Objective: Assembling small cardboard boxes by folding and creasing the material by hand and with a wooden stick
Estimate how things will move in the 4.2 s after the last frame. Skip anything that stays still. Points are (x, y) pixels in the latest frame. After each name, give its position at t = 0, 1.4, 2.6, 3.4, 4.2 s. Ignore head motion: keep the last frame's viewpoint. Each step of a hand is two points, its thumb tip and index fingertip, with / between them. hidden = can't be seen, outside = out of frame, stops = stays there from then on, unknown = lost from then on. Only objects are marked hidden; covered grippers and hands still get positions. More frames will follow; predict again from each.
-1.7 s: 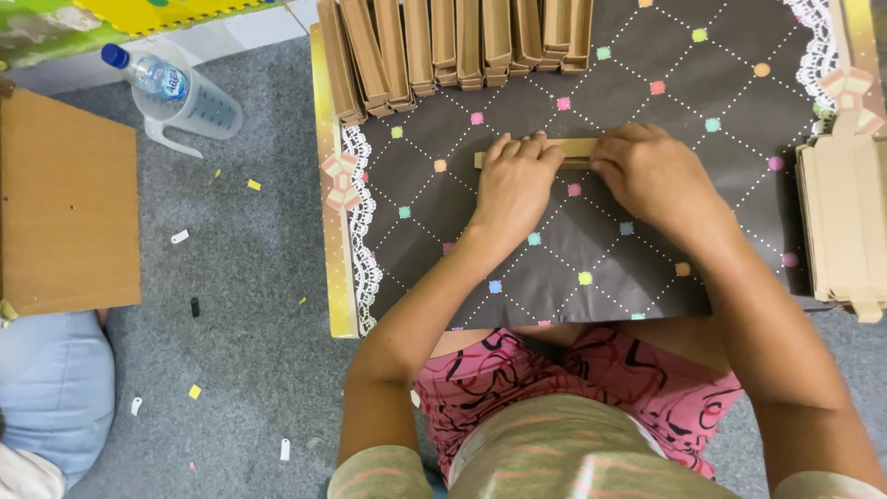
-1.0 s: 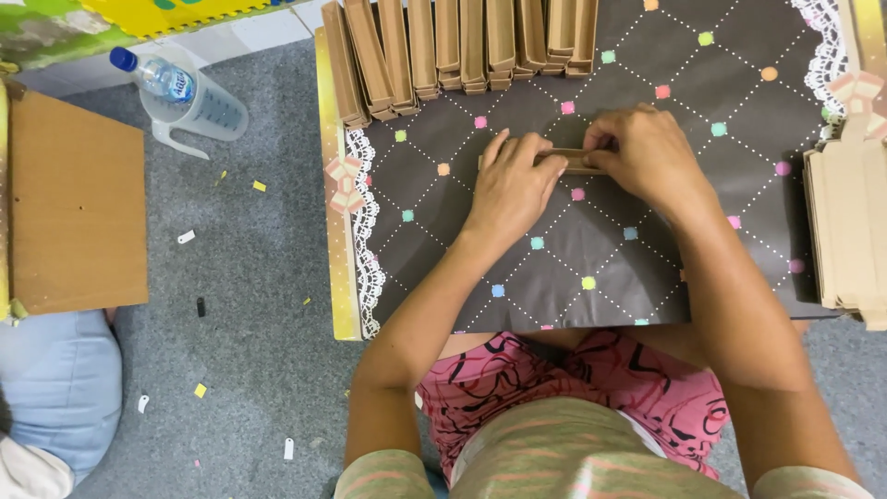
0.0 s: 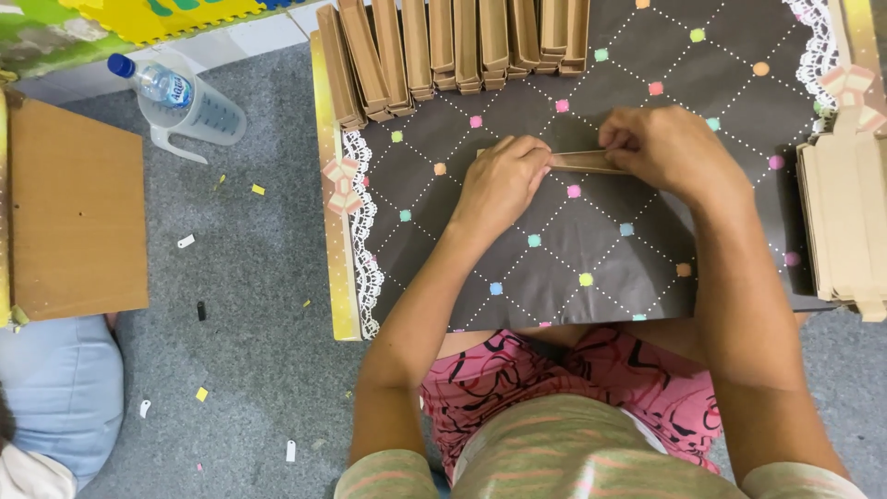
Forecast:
narrow folded cardboard box: (571, 162) (587, 169) (598, 194) stops
left hand: (545, 165)/(543, 166) (570, 214)/(575, 171) (597, 176)/(596, 133) (597, 177)/(591, 127) (588, 179)/(591, 123)
right hand: (619, 156)/(608, 147) (619, 122)/(626, 117) (607, 135)/(605, 127) (607, 114)/(614, 134) (604, 130)/(602, 132)

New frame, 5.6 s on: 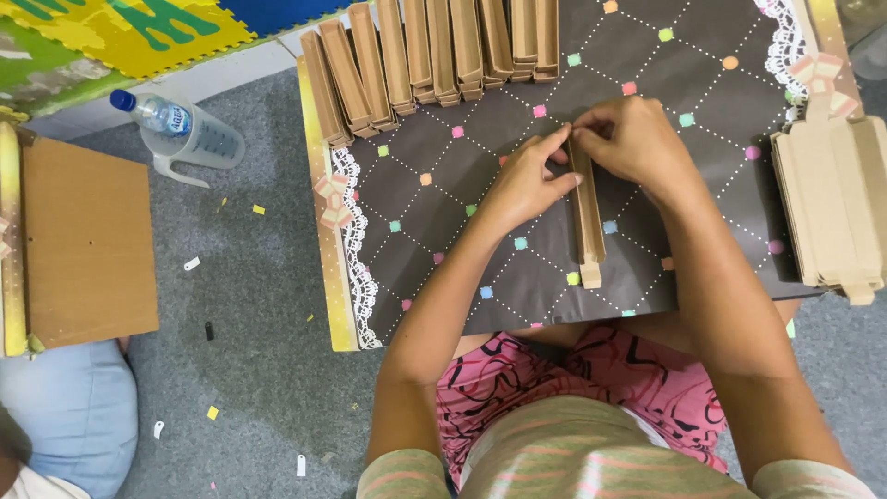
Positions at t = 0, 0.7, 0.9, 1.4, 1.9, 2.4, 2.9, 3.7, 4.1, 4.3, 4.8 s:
narrow folded cardboard box: (585, 198) (610, 142) (587, 129) (588, 150) (576, 180) (578, 197) (580, 199) stops
left hand: (578, 178)/(569, 126) (556, 176)/(555, 144) (555, 190)/(559, 134) (591, 189)/(576, 146) (566, 171)/(564, 119) (570, 183)/(568, 138) (575, 184)/(563, 142) (574, 185)/(573, 140) stops
right hand: (588, 134)/(574, 135) (569, 166)/(566, 139) (623, 87)/(631, 90) (596, 121)/(602, 128) (577, 150)/(590, 124) (581, 140)/(582, 140) (582, 142)/(584, 142) stops

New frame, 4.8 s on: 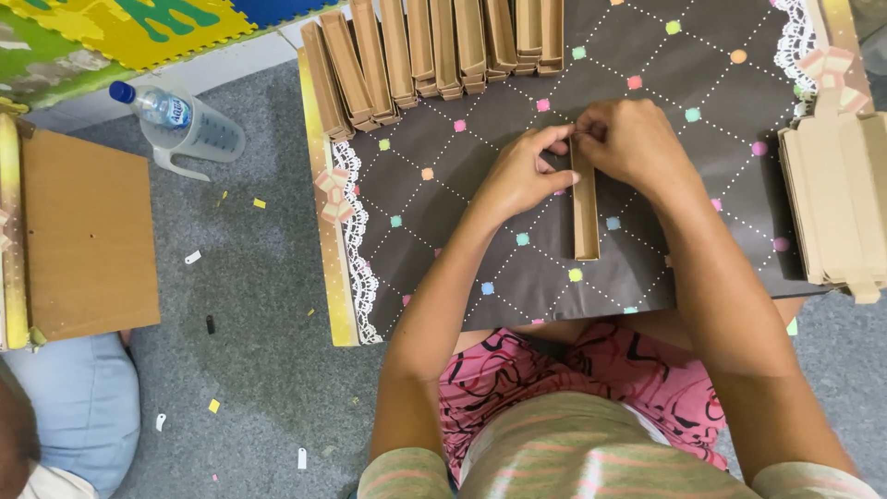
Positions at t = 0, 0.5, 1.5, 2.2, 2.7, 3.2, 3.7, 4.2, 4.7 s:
narrow folded cardboard box: (585, 197) (584, 197) (607, 155) (561, 143) (563, 144) (566, 147) (536, 150) (548, 133) (556, 146)
left hand: (571, 181)/(573, 130) (572, 181)/(573, 129) (544, 161)/(555, 140) (549, 152)/(549, 153) (550, 158)/(552, 153) (555, 160)/(555, 157) (555, 166)/(559, 163) (553, 180)/(556, 174) (577, 212)/(554, 204)
right hand: (587, 141)/(583, 136) (587, 140)/(585, 134) (559, 153)/(574, 137) (564, 155)/(568, 145) (565, 159)/(574, 150) (570, 161)/(578, 150) (577, 175)/(585, 162) (583, 204)/(581, 188) (585, 163)/(573, 146)

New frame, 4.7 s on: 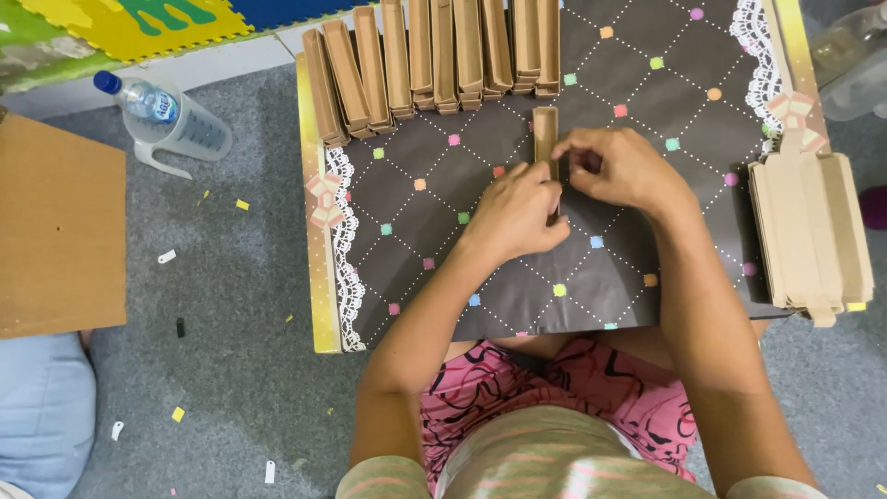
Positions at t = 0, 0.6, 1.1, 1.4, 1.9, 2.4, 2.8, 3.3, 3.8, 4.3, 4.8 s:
narrow folded cardboard box: (546, 159) (530, 182) (529, 178) (531, 181) (522, 185) (518, 189) (532, 178) (533, 179) (535, 178) (532, 183) (523, 194)
left hand: (564, 223)/(542, 215) (511, 210)/(504, 208) (491, 208)/(488, 206) (511, 202)/(512, 193) (523, 198)/(521, 194) (533, 194)/(529, 191) (525, 192)/(522, 191) (522, 194)/(517, 191) (511, 200)/(513, 176) (515, 189)/(512, 179) (513, 194)/(513, 194)
right hand: (572, 177)/(561, 161) (543, 195)/(547, 189) (573, 181)/(572, 171) (563, 186)/(566, 163) (555, 194)/(557, 178) (546, 192)/(551, 187) (548, 189)/(550, 182) (541, 190)/(547, 182) (549, 187)/(554, 181) (547, 191)/(548, 186) (533, 203)/(534, 200)

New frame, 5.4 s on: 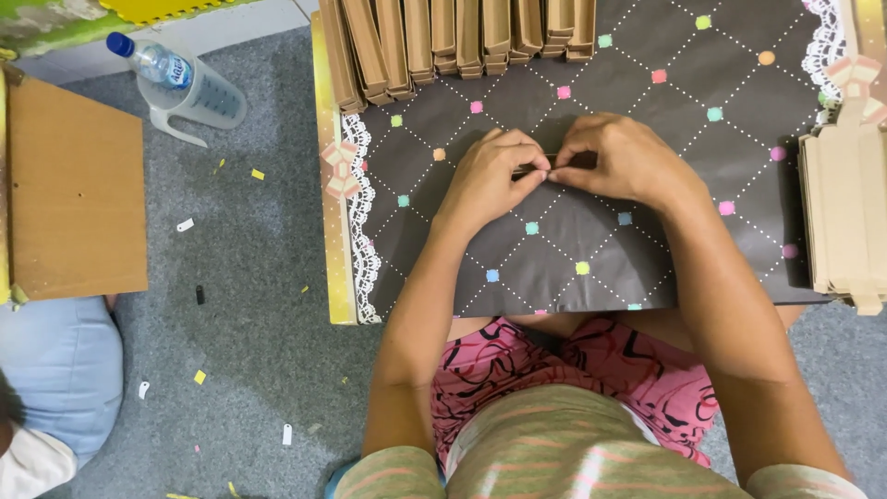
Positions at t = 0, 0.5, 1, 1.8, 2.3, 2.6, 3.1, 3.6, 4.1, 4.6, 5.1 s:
narrow folded cardboard box: (550, 164) (555, 167) (559, 160) (558, 152) (562, 153) (559, 152) (534, 159) (556, 155) outside outside outside
left hand: (541, 175)/(539, 173) (543, 179)/(543, 175) (535, 175)/(535, 171) (528, 164)/(527, 167) (523, 160)/(526, 164) (536, 163)/(533, 163) (548, 170)/(547, 165) (559, 152)/(555, 112) (549, 155)/(554, 113) (572, 161)/(589, 131) (616, 210)/(635, 208)
right hand: (556, 177)/(560, 168) (565, 166)/(568, 158) (600, 153)/(603, 145) (639, 141)/(619, 131) (605, 162)/(603, 152) (594, 158)/(593, 149) (566, 168)/(569, 161) (595, 173)/(588, 165) (629, 43)/(622, 35) (595, 48)/(592, 14) (783, 159)/(813, 142)

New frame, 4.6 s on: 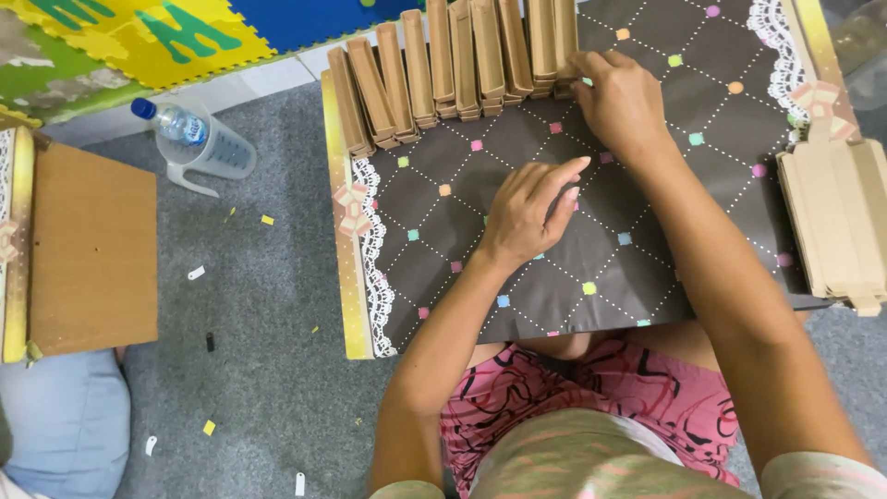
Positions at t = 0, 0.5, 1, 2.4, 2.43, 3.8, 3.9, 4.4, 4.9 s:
narrow folded cardboard box: (565, 30) (583, 38) stops
flat cardboard box blank: (840, 216) (840, 216) (864, 186) (580, 161) stops
left hand: (570, 188)/(584, 160) (616, 231)/(633, 228) (715, 239)/(742, 220) (551, 204)/(558, 199) (552, 205)/(558, 201) (587, 243)/(572, 196) (586, 243)/(572, 194) (586, 246)/(573, 197) (589, 233)/(581, 196)
right hand: (580, 88)/(575, 60) (763, 175)/(788, 159) (816, 219)/(811, 220) (586, 200)/(588, 195) (586, 201)/(588, 195) (593, 196)/(602, 182) (598, 204)/(601, 196) (598, 232)/(597, 196) (597, 226)/(596, 196)

